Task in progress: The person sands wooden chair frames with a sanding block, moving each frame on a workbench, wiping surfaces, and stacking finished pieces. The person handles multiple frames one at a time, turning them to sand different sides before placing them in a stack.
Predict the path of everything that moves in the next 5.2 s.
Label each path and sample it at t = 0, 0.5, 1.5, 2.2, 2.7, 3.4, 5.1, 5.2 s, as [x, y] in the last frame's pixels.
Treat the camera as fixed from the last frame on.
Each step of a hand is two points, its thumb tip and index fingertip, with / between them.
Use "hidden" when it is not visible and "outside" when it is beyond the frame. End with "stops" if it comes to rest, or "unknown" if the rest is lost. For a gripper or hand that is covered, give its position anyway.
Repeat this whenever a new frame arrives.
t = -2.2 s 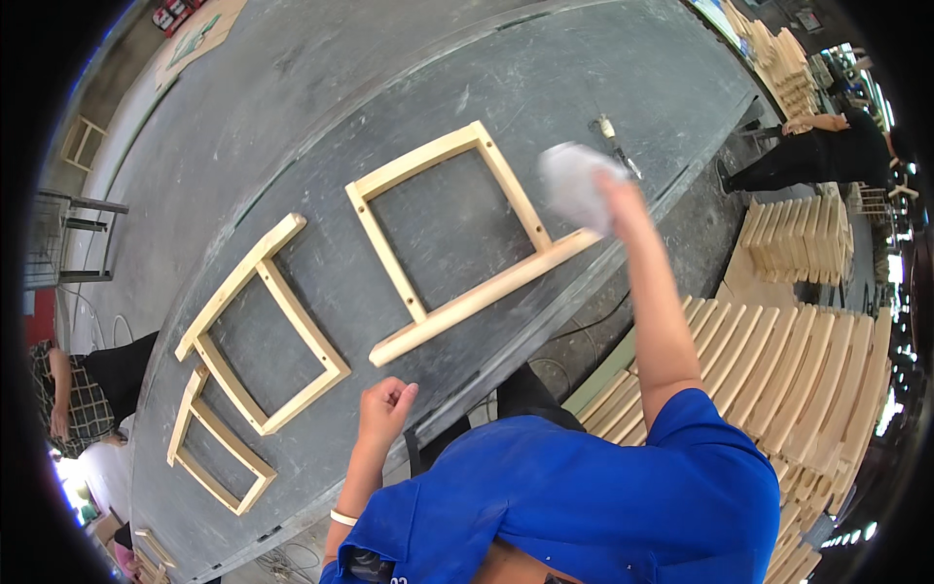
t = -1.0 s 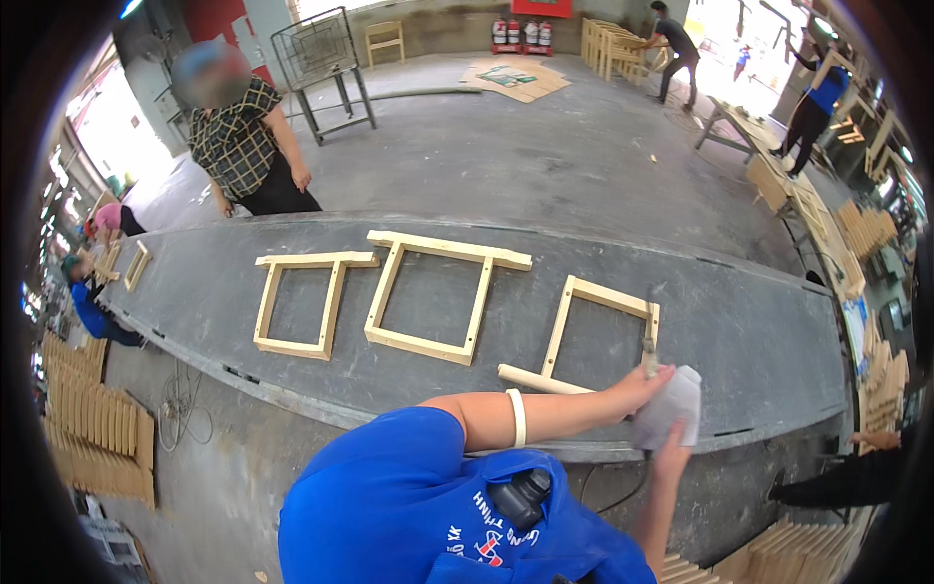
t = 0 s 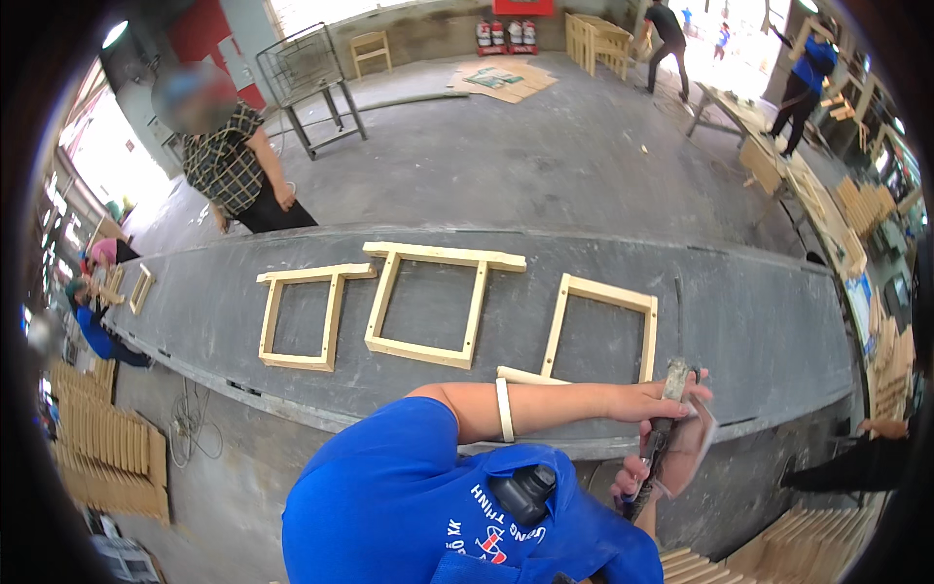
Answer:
wooden chair frame: [598, 343] [596, 354] [581, 323] [575, 332] [561, 322] [530, 306] [529, 317] [528, 317]
pale grey sandpaper sheet: [689, 445] [645, 485] [693, 433] [687, 456] [678, 300] [575, 359] [553, 352] [553, 354]
pneumatic hand tool with hose: [660, 431] [638, 528] [672, 456] [668, 464] [625, 319] stops
left hand: [684, 408]/[699, 396] [558, 399]/[562, 385] [547, 343]/[553, 333] [554, 347]/[551, 339] [563, 350]/[566, 324] [520, 286]/[551, 299] [530, 321]/[549, 316] [530, 322]/[548, 315]
right hand: [689, 421]/[655, 411] [653, 489]/[641, 497] [692, 445]/[669, 446] [692, 467]/[661, 455] [683, 302]/[679, 304] [588, 362]/[587, 343] [572, 327]/[592, 329] [572, 328]/[588, 329]

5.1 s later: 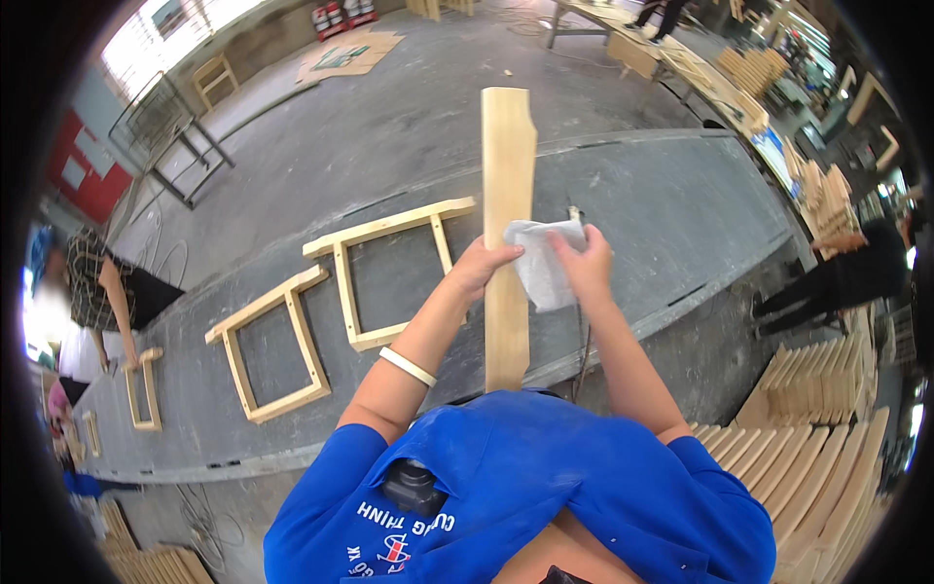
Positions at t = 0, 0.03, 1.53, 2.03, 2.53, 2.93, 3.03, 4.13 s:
wooden chair frame: [506, 241] [505, 242] [518, 263] [542, 246] [500, 215] [522, 209] [527, 215] [677, 553]
pale grey sandpaper sheet: [544, 263] [545, 264] [511, 114] [551, 103] [524, 218] [529, 290] [522, 342] outside
left hand: [516, 242]/[525, 233] [516, 243]/[524, 232] [544, 254]/[543, 252] [554, 229]/[568, 230] [471, 173]/[520, 177] [489, 171]/[541, 192] [508, 174]/[548, 192] outside/[770, 521]
right hand: [554, 233]/[568, 230] [556, 233]/[564, 231] [504, 147]/[508, 107] [531, 133]/[541, 97] [509, 239]/[518, 200] [502, 324]/[512, 282] [505, 365]/[507, 330] outside

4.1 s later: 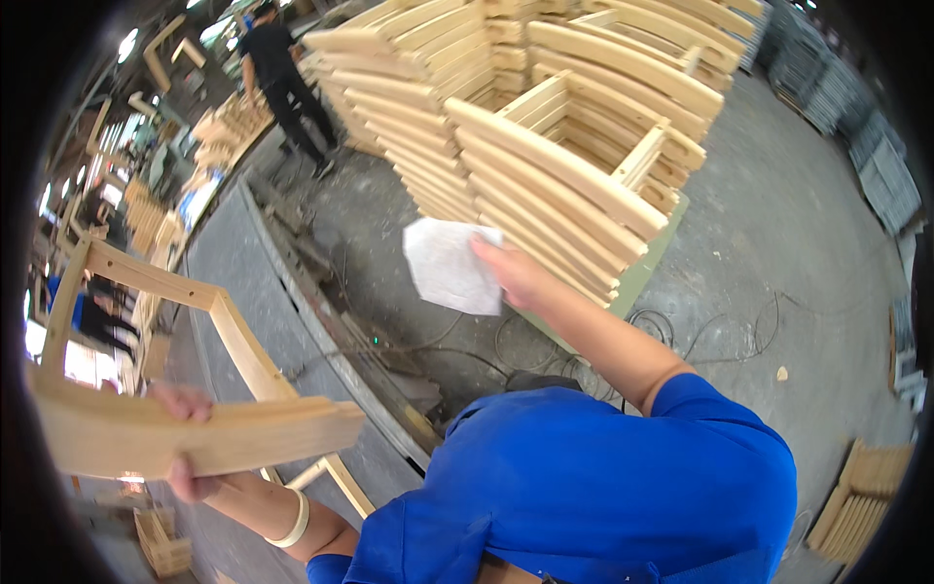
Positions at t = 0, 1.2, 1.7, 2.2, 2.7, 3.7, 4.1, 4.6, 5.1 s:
wooden chair frame: [168, 372] [676, 29] [592, 112] [583, 133] [552, 110] [552, 110] hidden hidden hidden
pale grey sandpaper sheet: [452, 266] [748, 146] [641, 154] [638, 145] [481, 148] [356, 238] [298, 337] [302, 374] [314, 423]
pneumatic hand tool with hose: [299, 371] [299, 371] [299, 371] [299, 371] [299, 371] [299, 371] [299, 371] [299, 371] [365, 422]
left hand: [177, 459]/[120, 374] outside [517, 92]/[517, 83] [529, 100]/[523, 97] [455, 156]/[456, 144] [341, 441]/[331, 441] [374, 478]/[363, 487] [395, 519]/[393, 526] [310, 511]/[313, 493]
right hand: [468, 237]/[452, 242] [785, 179]/[767, 136] [672, 147]/[657, 144] [668, 137]/[657, 141] [509, 124]/[490, 131] [348, 220]/[348, 224] [285, 328]/[296, 333] [296, 370]/[302, 370] [305, 421]/[313, 433]

